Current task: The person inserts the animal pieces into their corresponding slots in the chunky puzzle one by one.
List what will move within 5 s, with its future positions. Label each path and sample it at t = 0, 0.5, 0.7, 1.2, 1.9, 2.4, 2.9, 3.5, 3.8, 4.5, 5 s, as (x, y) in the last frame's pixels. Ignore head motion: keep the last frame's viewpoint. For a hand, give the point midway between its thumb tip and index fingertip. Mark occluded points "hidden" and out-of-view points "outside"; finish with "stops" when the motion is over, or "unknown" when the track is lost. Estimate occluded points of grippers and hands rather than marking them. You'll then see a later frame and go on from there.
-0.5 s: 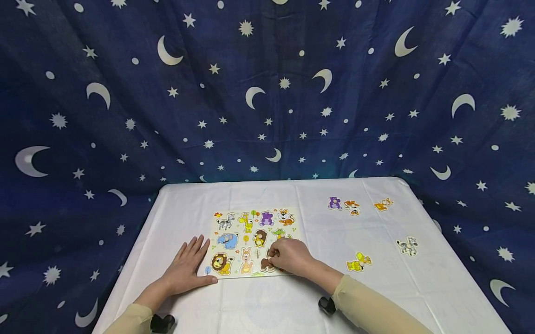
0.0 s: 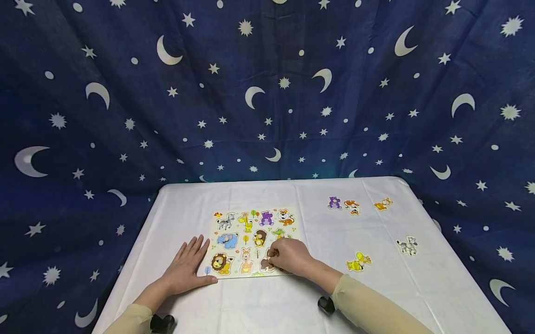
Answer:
right hand: (272, 261) (272, 262) (272, 262) (275, 254) (297, 240) (332, 228) (371, 224) (393, 227) (408, 231) (413, 245) (414, 249)

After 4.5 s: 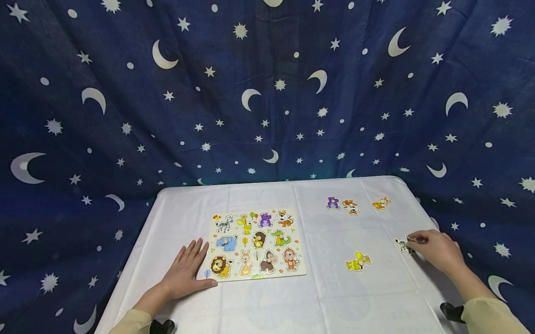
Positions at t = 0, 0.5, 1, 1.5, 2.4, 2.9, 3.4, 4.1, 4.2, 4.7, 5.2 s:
black and white zebra puzzle piece: (405, 245) (405, 244) (405, 243) (404, 243) (404, 242) (384, 232) (358, 225) (313, 220) (304, 221) (275, 222) (252, 224)
right hand: (412, 244) (413, 248) (413, 248) (412, 248) (412, 245) (392, 234) (364, 225) (315, 219) (307, 220) (279, 221) (256, 222)

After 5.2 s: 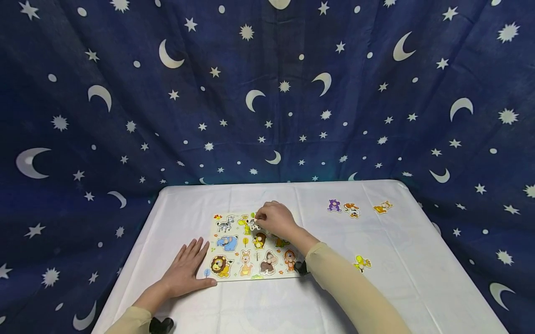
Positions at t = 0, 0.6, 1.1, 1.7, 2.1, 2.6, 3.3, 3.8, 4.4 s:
black and white zebra puzzle piece: (253, 225) (239, 227) (231, 227) (225, 226) stops
right hand: (257, 223) (242, 224) (235, 224) (230, 227) (228, 226) (226, 225) (225, 225) (227, 219) (242, 207)

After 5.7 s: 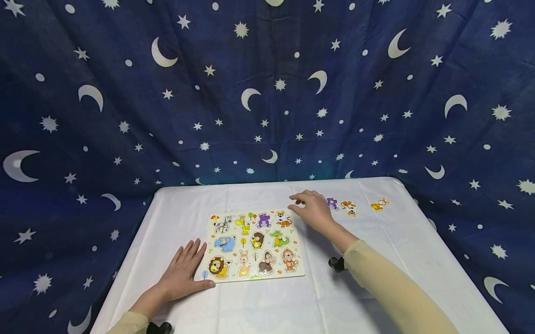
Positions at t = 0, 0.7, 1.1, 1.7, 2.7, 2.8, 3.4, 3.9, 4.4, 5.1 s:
right hand: (291, 203) (322, 200) (343, 199) (365, 198) (384, 205) (386, 206) stops

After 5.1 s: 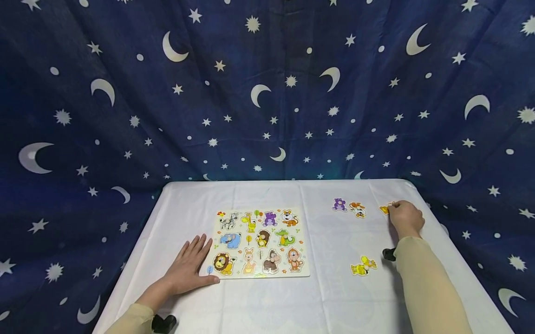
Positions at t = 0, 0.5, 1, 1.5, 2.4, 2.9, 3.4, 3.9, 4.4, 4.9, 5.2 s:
orange kangaroo puzzle piece: (387, 208) (386, 208) (387, 207) (389, 206) (375, 197) (361, 195) (348, 198) (328, 205) (299, 221) (278, 234) (265, 246)
right hand: (398, 211) (398, 211) (399, 210) (401, 207) (383, 196) (367, 193) (353, 196) (331, 205) (301, 220) (279, 234) (265, 244)

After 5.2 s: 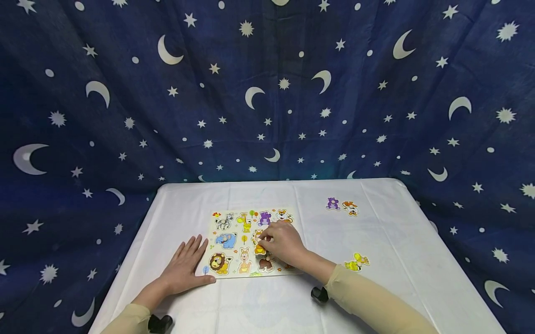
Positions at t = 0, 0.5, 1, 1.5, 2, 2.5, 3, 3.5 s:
orange kangaroo puzzle piece: (260, 245) (251, 257) (248, 262) (246, 263) stops
right hand: (260, 243) (250, 255) (247, 260) (245, 261) stops

